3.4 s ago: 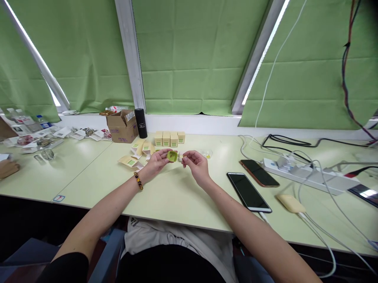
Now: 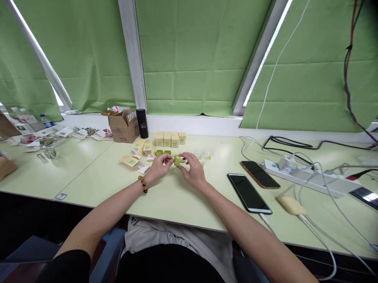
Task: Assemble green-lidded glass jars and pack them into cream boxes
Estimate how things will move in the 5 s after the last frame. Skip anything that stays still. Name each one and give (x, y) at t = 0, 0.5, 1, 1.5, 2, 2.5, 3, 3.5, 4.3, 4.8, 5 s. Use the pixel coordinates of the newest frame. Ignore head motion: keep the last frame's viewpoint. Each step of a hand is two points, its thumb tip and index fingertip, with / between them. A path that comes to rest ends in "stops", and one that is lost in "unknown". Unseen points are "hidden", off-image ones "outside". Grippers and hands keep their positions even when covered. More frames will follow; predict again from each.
left hand: (175, 159)/(173, 162) (174, 159)/(173, 161) (173, 159)/(172, 161) (171, 156)/(170, 159) (169, 157)/(169, 155) (176, 165)/(177, 154) (175, 163)/(177, 153) (175, 163)/(176, 154) (175, 163)/(176, 154) (176, 163)/(175, 154) (173, 159)/(172, 158)

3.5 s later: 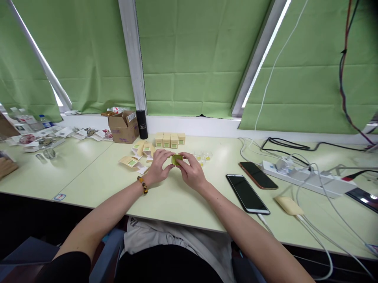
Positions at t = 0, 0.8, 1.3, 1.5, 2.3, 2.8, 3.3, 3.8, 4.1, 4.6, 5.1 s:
green jar lid: (177, 160) (177, 159) (177, 159) (175, 158) (176, 161) (169, 154) (169, 154) (165, 151) (165, 152) (167, 153) (171, 157)
left hand: (174, 164)/(176, 154) (175, 164)/(176, 154) (175, 164)/(175, 155) (173, 160)/(172, 158) (169, 162)/(174, 152) (171, 159)/(171, 149) (171, 158)/(170, 149) (166, 154)/(165, 147) (167, 154)/(165, 147) (169, 156)/(167, 148) (171, 157)/(172, 151)
right hand: (180, 165)/(175, 160) (180, 165)/(175, 161) (180, 165)/(177, 154) (180, 167)/(178, 154) (178, 166)/(177, 157) (186, 160)/(182, 156) (187, 170)/(181, 167) (186, 163)/(177, 156) (183, 161)/(185, 149) (187, 156)/(189, 150) (184, 156)/(182, 156)

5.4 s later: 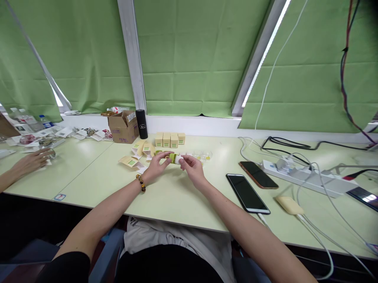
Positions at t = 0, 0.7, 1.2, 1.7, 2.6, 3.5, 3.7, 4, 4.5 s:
left hand: (172, 159)/(173, 153) (174, 161)/(175, 154) (174, 162)/(175, 155) (174, 161)/(175, 155) (176, 164)/(176, 156) (174, 159)/(180, 158) (176, 161)/(181, 162) (177, 162)/(181, 161) (178, 160)/(179, 157)
right hand: (179, 158)/(179, 157) (178, 160)/(176, 159) (178, 161)/(175, 162) (178, 161)/(174, 161) (178, 160)/(175, 160) (175, 166)/(177, 157) stops

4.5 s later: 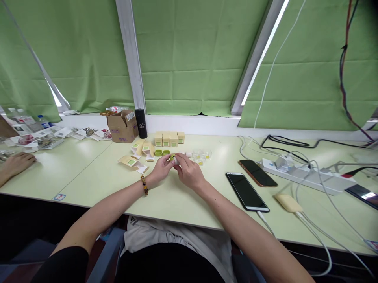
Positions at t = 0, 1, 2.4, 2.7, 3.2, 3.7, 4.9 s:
green jar lid: (172, 158) (170, 160) (174, 164) (172, 159) (166, 153) (165, 149) (170, 153)
white round jar insert: (175, 160) (173, 161) hidden hidden hidden (167, 153) (173, 156)
clear glass jar: hidden (200, 162) (200, 162) (199, 161) (198, 160) (182, 162) (178, 164)
left hand: (178, 160)/(179, 157) (178, 162)/(180, 158) (173, 165)/(182, 157) (174, 164)/(174, 154) (170, 158)/(166, 149) (166, 151)/(166, 149) (169, 156)/(172, 149)
right hand: (177, 163)/(173, 155) (176, 164)/(171, 155) (177, 160)/(183, 154) (185, 155)/(185, 153) (203, 162)/(200, 159) (185, 163)/(184, 164) (179, 158)/(180, 155)

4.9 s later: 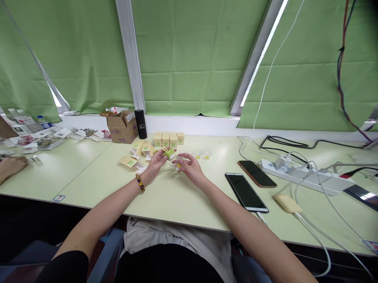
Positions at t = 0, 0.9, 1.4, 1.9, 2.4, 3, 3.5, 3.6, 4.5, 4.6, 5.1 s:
green jar lid: (169, 153) (165, 148) (164, 148) (171, 156) (173, 158) (176, 157) (176, 156) (176, 156) (170, 152) (167, 155) (168, 156)
white round jar insert: (172, 156) (167, 152) (166, 152) (173, 159) hidden hidden hidden hidden (173, 154) stops
clear glass jar: (177, 164) (176, 160) (176, 159) (174, 166) (174, 165) (176, 161) (176, 159) (176, 158) (173, 155) stops
left hand: (168, 156)/(172, 149) (165, 152)/(167, 147) (164, 152)/(166, 147) (170, 158)/(174, 151) (172, 162)/(176, 152) (177, 164)/(174, 153) (174, 162)/(172, 153) stops
right hand: (178, 159)/(179, 156) (174, 166)/(178, 156) (177, 167)/(173, 161) (176, 164)/(171, 160) (178, 163)/(172, 161) (180, 159)/(180, 154) (178, 161)/(179, 152) (178, 162)/(178, 152) (179, 162)/(182, 149) (178, 163)/(180, 150) (175, 166)/(178, 152)

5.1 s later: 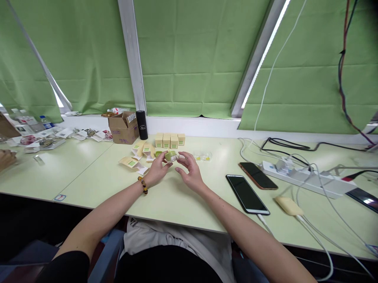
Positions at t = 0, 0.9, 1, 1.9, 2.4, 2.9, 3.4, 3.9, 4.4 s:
green jar lid: (169, 157) (179, 158) (181, 158) (180, 165) (179, 167) (179, 167) (179, 167) (179, 167) hidden
clear glass jar: (174, 157) (180, 161) (182, 161) (180, 170) (179, 171) (179, 171) (179, 171) (179, 171) hidden
cream box with green label: (130, 163) (130, 163) (130, 163) (132, 164) (145, 164) (185, 156) (183, 146) (184, 149) (183, 163)
left hand: (173, 162)/(172, 153) (172, 162)/(173, 154) (170, 159)/(172, 155) (129, 167)/(138, 156) (136, 163)/(149, 158) (179, 159)/(194, 157) (181, 157)/(175, 143) (179, 159)/(171, 143) (176, 165)/(178, 163)
right hand: (176, 167)/(178, 153) (185, 160)/(180, 156) (186, 160)/(180, 156) (180, 172)/(179, 163) (181, 163)/(182, 154) (184, 159)/(188, 147) (186, 157)/(191, 147) (185, 159)/(188, 147) (185, 164)/(187, 161)

